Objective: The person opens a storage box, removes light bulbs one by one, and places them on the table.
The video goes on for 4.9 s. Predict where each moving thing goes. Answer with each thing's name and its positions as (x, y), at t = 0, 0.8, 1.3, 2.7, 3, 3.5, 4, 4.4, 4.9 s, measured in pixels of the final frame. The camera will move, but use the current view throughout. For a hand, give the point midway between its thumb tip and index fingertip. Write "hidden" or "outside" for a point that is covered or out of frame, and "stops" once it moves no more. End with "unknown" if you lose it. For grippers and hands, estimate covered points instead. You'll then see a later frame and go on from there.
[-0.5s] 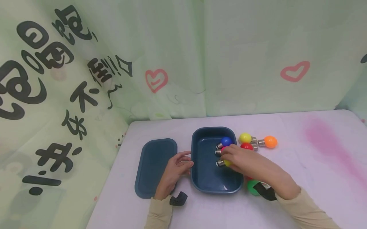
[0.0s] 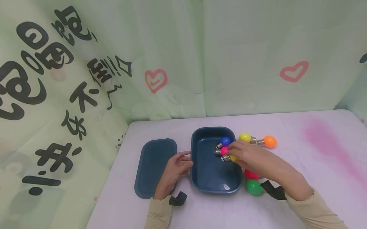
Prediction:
yellow light bulb: (232, 158) (250, 152) (259, 151) (270, 153) stops
right hand: (236, 160) (252, 156) (259, 155) (268, 157) (268, 156) (262, 155) (255, 155) (246, 155) (239, 153)

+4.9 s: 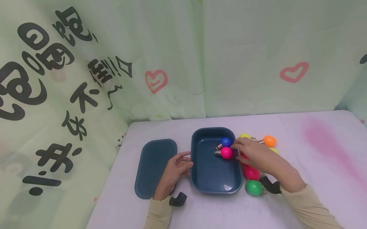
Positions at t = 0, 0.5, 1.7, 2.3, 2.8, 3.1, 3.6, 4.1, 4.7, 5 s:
pink light bulb: (225, 153) (225, 153) (222, 156) (222, 155) (227, 152) (232, 151) (245, 149) (257, 152) (266, 157) (270, 160)
right hand: (239, 154) (230, 155) (225, 156) (224, 156) (232, 155) (237, 154) (249, 153) (259, 156) (268, 160) (271, 163)

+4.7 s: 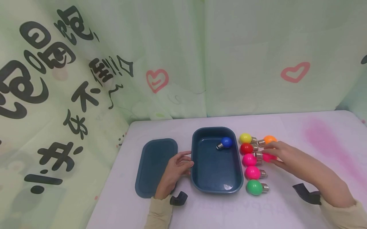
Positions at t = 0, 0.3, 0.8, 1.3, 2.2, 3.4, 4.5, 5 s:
pink light bulb: (266, 157) (271, 160) (274, 164) (274, 167) (276, 170) stops
right hand: (268, 160) (271, 163) (274, 168) (274, 171) (258, 158) (233, 147) (227, 148) (228, 147)

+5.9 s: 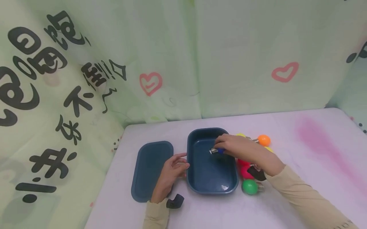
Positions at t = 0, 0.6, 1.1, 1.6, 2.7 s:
blue light bulb: (218, 151) (232, 154) (243, 158) (259, 164) (274, 177)
right hand: (224, 152) (237, 156) (247, 161) (262, 166) (276, 182)

